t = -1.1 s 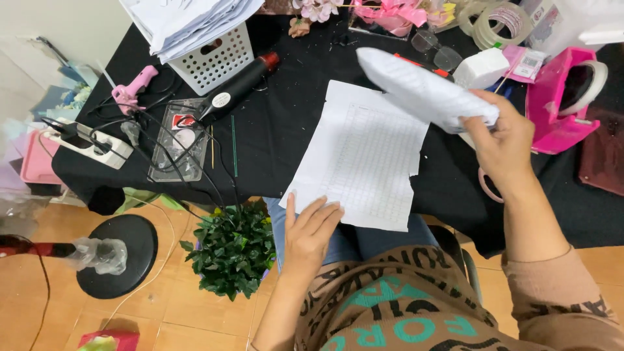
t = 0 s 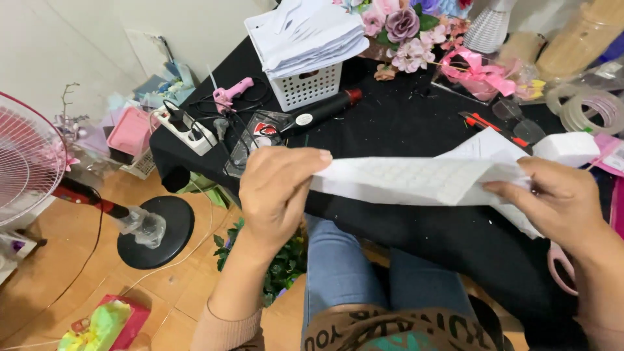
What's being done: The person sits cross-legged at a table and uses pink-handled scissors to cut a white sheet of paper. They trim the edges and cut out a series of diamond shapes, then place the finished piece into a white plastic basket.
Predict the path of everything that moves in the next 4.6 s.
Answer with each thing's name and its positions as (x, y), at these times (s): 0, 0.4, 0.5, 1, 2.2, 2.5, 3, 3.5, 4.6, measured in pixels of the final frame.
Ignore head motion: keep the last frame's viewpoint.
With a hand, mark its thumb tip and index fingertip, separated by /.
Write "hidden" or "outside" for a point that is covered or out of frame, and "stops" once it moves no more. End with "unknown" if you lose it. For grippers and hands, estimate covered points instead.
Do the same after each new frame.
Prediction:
white paper sheet with printed grid: (419, 180) (330, 16) outside (300, 20) (307, 20) (310, 12) (378, 93) (420, 110) (412, 112)
folded white paper: (487, 151) (487, 151) (487, 151) (487, 151) (487, 151) (487, 151) (487, 151) (487, 151) (560, 207)
stack of white papers: (307, 34) (307, 34) (307, 34) (307, 34) (309, 26) (312, 16) (378, 95) (420, 113) (409, 116)
left hand: (308, 164)/(327, 160) outside outside (306, 30)/(302, 39) (292, 72)/(302, 69) (287, 65)/(302, 57) (366, 145)/(375, 133) (377, 147)/(391, 138) (498, 235)/(525, 178)
right hand: (492, 185)/(495, 178) outside outside (342, 26)/(339, 14) (340, 38)/(357, 19) (349, 30)/(352, 18) (418, 137)/(427, 121) (435, 145)/(441, 139) outside

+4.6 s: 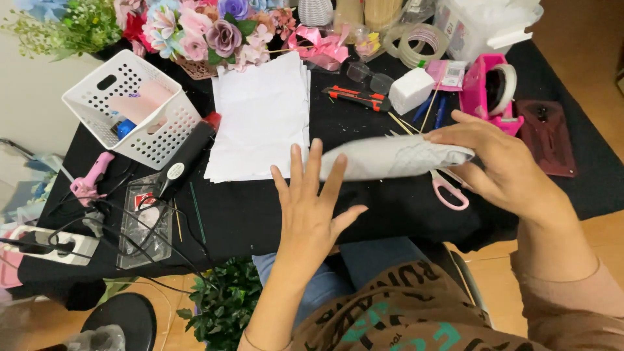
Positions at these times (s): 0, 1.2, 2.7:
folded white paper: (395, 158) (363, 200) (360, 191)
pink-handled scissors: (439, 180) (454, 184) (412, 240)
left hand: (362, 206)/(345, 156) (370, 239)/(367, 219) (381, 236)/(367, 225)
right hand: (455, 158)/(438, 136) (468, 210)/(479, 197) (429, 276)/(442, 256)

